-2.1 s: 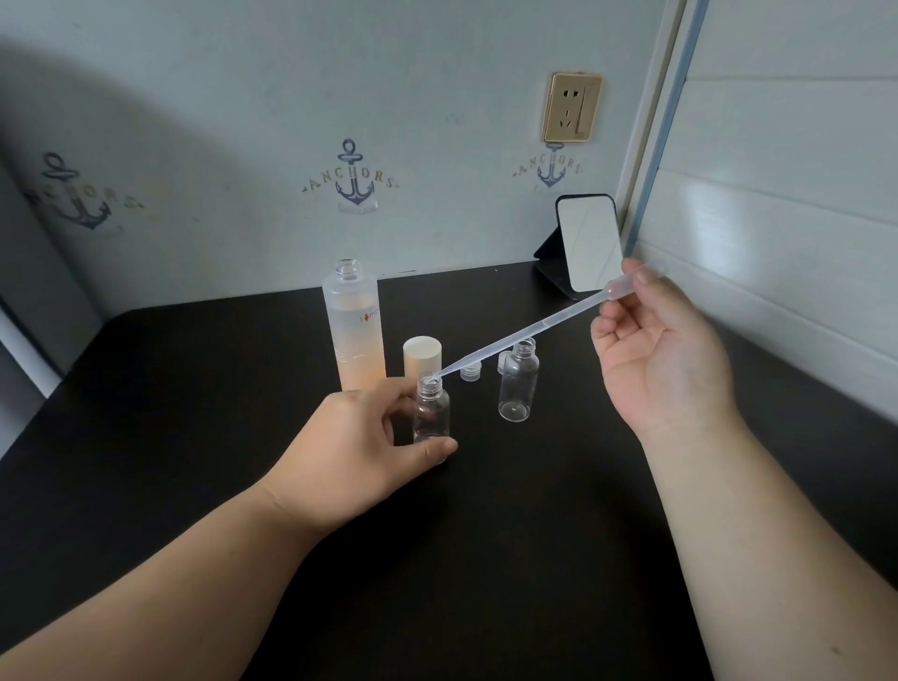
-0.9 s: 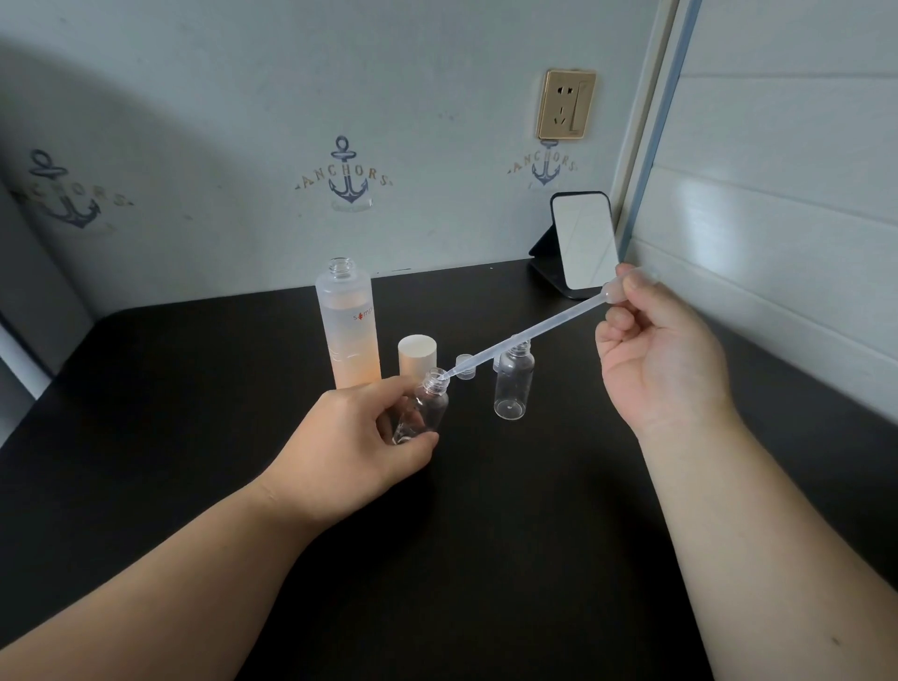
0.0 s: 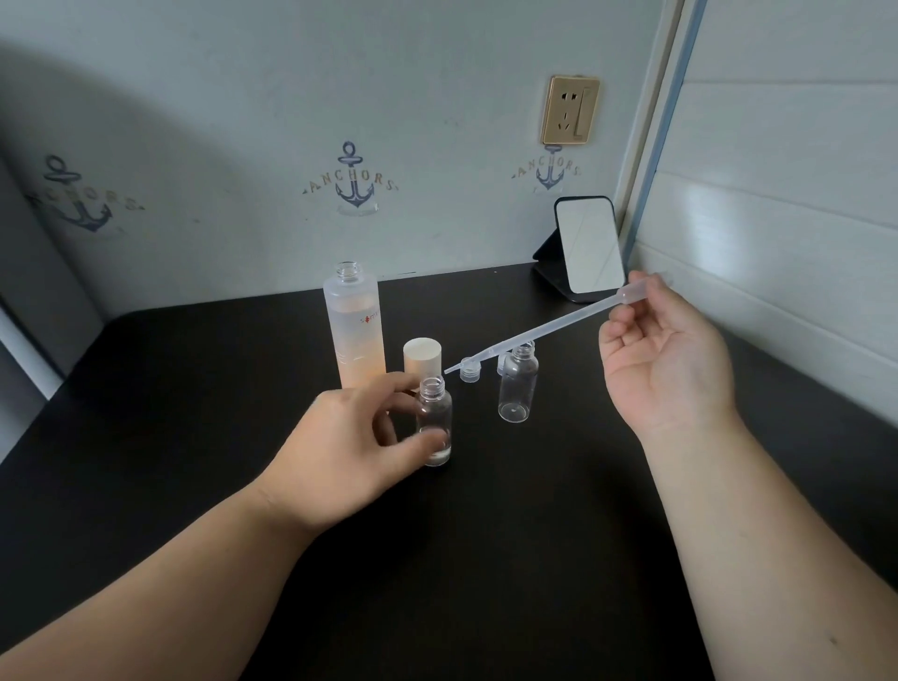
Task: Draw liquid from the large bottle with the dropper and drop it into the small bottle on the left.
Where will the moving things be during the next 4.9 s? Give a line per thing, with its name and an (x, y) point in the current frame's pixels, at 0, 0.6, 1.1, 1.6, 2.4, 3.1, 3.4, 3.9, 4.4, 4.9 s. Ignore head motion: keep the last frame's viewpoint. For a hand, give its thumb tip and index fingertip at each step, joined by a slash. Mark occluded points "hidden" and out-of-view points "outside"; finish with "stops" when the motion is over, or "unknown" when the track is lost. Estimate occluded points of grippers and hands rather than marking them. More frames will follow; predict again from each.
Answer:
clear plastic dropper: (554, 324) (530, 296) (543, 285) (530, 304) (480, 328) (546, 296) (556, 292) (552, 320) (543, 327) (545, 325)
large frosted bottle with orange base: (358, 343) (358, 342) (379, 345) (392, 353) (403, 360) (386, 350) (375, 340) (358, 343) stops
left hand: (440, 430)/(431, 381) (388, 361)/(341, 316) (395, 376)/(392, 330) (387, 385)/(381, 323) (400, 388)/(389, 326) (385, 380)/(366, 318) (385, 369)/(369, 321) (386, 361)/(341, 321) (346, 361)/(323, 326) (442, 423)/(423, 375)
right hand: (633, 282)/(623, 280) (622, 282)/(614, 275) (636, 276)/(621, 271) (621, 285)/(623, 278) (552, 309)/(536, 301) (633, 277)/(618, 271) (649, 277)/(637, 276) (635, 279)/(622, 278) (628, 282)/(619, 276) (626, 280)/(617, 275)

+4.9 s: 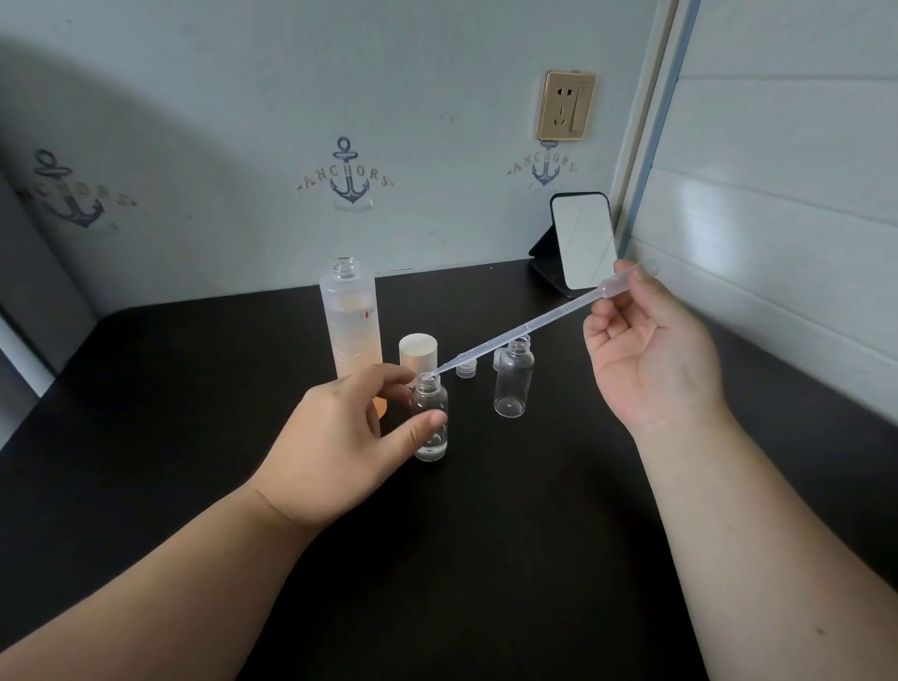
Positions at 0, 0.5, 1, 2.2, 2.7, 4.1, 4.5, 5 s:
clear plastic dropper: (540, 320) (537, 325) (539, 328) (543, 308) (537, 279) (472, 320) (497, 310) (537, 285)
large frosted bottle with orange base: (352, 337) (352, 337) (352, 337) (354, 340) (371, 339) (394, 352) (391, 352) (372, 337)
left hand: (437, 417)/(419, 370) (441, 436)/(431, 404) (440, 437)/(432, 399) (378, 357)/(331, 315) (391, 363)/(376, 322) (391, 381)/(377, 321) (386, 379)/(372, 319) (372, 364)/(357, 313)
right hand: (621, 274)/(612, 269) (617, 275)/(616, 272) (614, 279)/(616, 273) (625, 277)/(615, 280) (634, 268)/(619, 272) (540, 300)/(532, 291) (566, 289)/(557, 282) (634, 272)/(620, 270)

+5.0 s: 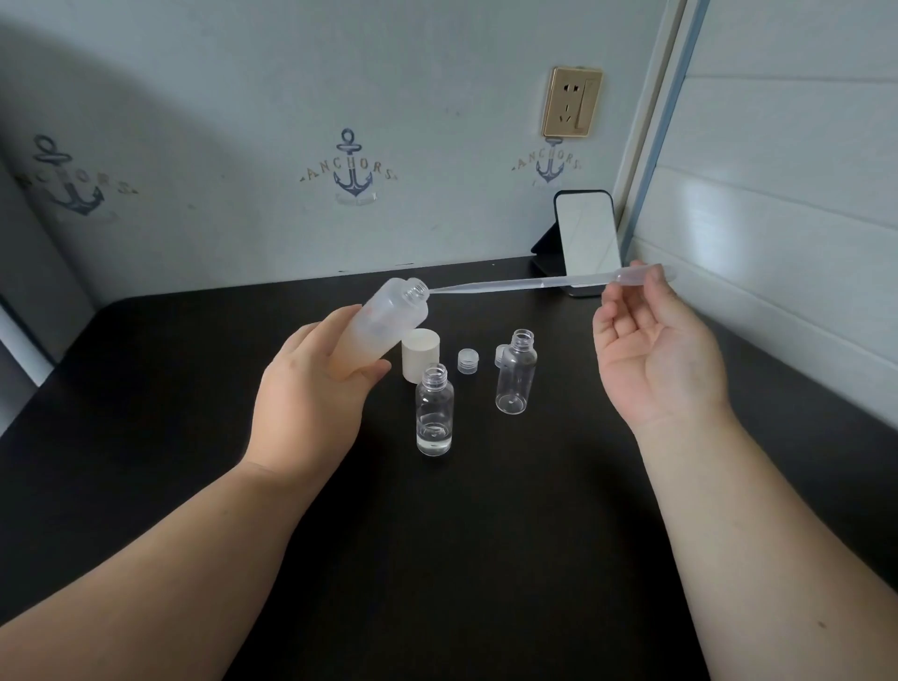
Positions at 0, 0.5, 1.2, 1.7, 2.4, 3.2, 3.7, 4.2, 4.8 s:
clear plastic dropper: (542, 282) (550, 313) (547, 319) (547, 319) (542, 325) (543, 325) (551, 314) (545, 307) (535, 272)
large frosted bottle with orange base: (375, 331) (347, 330) (349, 330) (349, 330) (349, 330) (349, 330) (349, 330) (349, 330) (374, 333)
left hand: (374, 359)/(360, 307) (375, 343)/(334, 312) (329, 352)/(315, 328) (456, 435)/(441, 383) (442, 429)/(437, 392) (442, 431)/(438, 391) (454, 434)/(441, 389) (365, 344)/(311, 302) (388, 363)/(382, 327)
right hand: (639, 271)/(625, 269) (634, 274)/(620, 270) (632, 274)/(618, 269) (632, 273)/(617, 268) (622, 276)/(617, 272) (625, 275)/(619, 269) (629, 275)/(620, 276) (625, 279)/(615, 277) (633, 268)/(621, 273)

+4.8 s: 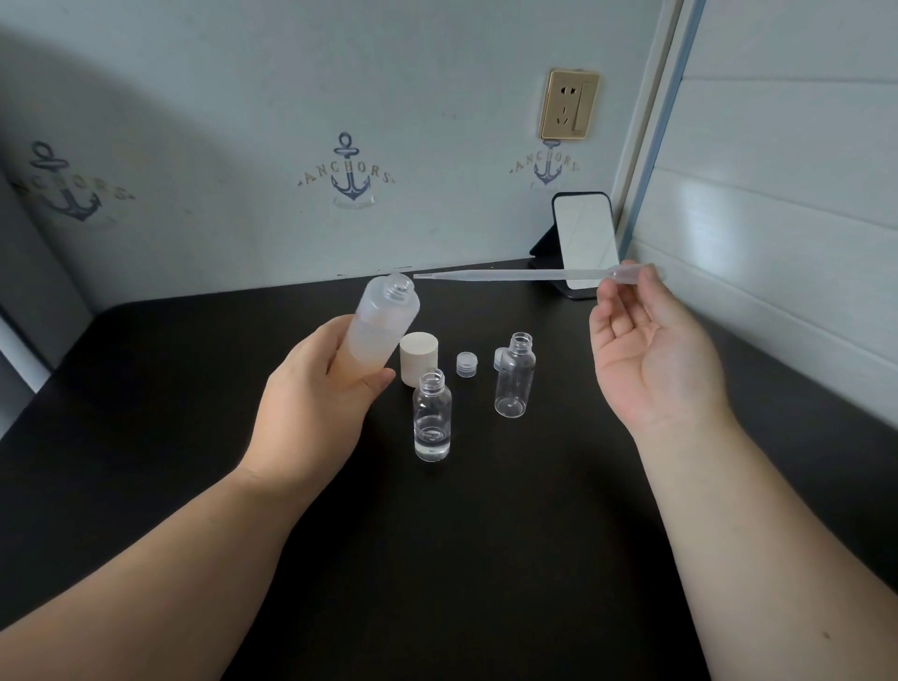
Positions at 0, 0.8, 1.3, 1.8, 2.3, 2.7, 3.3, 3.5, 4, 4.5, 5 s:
clear plastic dropper: (533, 275) (540, 296) (503, 312) (468, 333) (530, 304) (550, 289) (548, 314) (545, 318) (543, 321) stops
large frosted bottle with orange base: (372, 337) (382, 347) (391, 353) (395, 355) (390, 354) (376, 342) (347, 332) stops
left hand: (386, 367)/(380, 332) (377, 378)/(368, 321) (378, 384)/(367, 323) (380, 386)/(372, 324) (375, 384)/(365, 324) (376, 373)/(366, 322) (375, 354)/(339, 323) (376, 355)/(333, 321) (353, 363)/(360, 348) (450, 442)/(432, 408) (441, 435)/(442, 389)
right hand: (631, 270)/(619, 276) (621, 282)/(624, 275) (575, 291)/(566, 284) (536, 311)/(523, 304) (611, 276)/(599, 270) (644, 273)/(626, 272) (631, 274)/(618, 279) (627, 277)/(615, 277) (625, 274)/(614, 272) stops

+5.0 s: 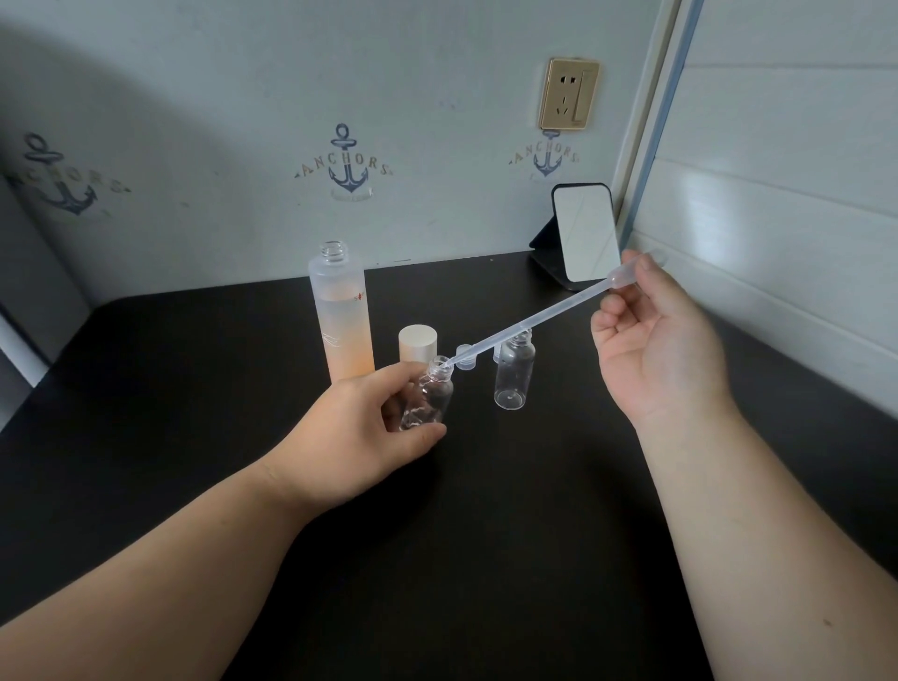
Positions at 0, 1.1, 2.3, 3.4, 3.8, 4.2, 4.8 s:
clear plastic dropper: (542, 316) (548, 311) (527, 280) (549, 279) (542, 286) (503, 303) (508, 299)
large frosted bottle with orange base: (342, 323) (342, 323) (345, 325) (381, 334) (389, 339) (400, 342) (396, 345)
left hand: (440, 427)/(441, 381) (440, 429)/(438, 390) (375, 353)/(342, 320) (377, 372)/(370, 327) stops
right hand: (629, 263)/(616, 258) (627, 269)/(617, 264) (622, 266)/(607, 267) (639, 265)/(629, 262) (628, 267)/(625, 261) (571, 280)/(562, 272) (578, 276)/(567, 270)

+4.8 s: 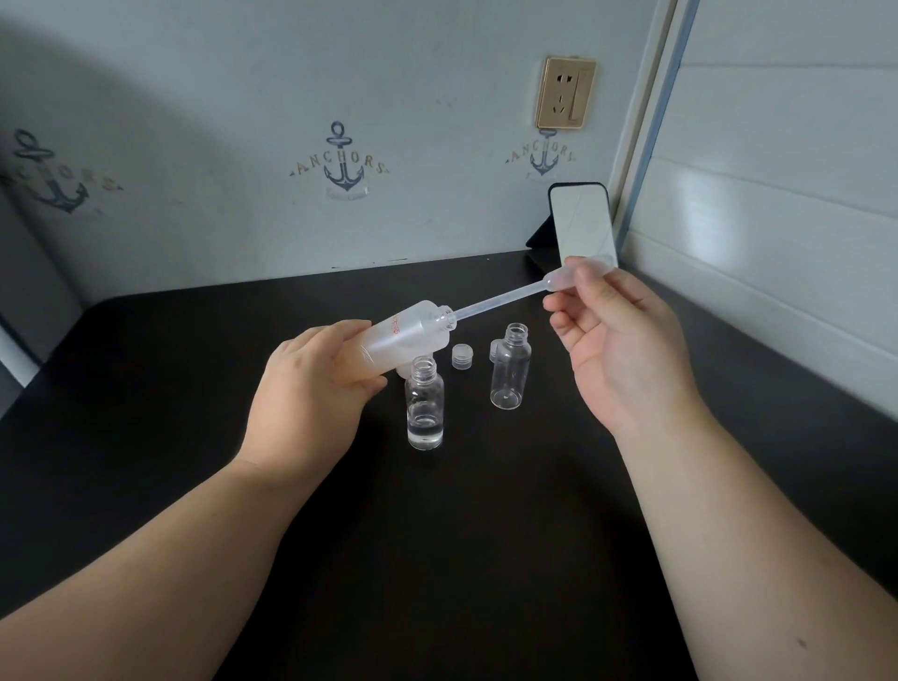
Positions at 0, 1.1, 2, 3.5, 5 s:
clear plastic dropper: (504, 298) (548, 301) (539, 309) (540, 314) (527, 294)
large frosted bottle with orange base: (391, 344) (343, 325) stops
left hand: (372, 379)/(366, 325) (371, 351)/(334, 325) (356, 368)/(352, 339) (437, 431)/(429, 400) (373, 351)/(339, 323)
right hand: (574, 275)/(563, 269) (633, 264)/(622, 273) (624, 260)/(610, 261) (618, 268)/(617, 262) (614, 269)/(611, 267)

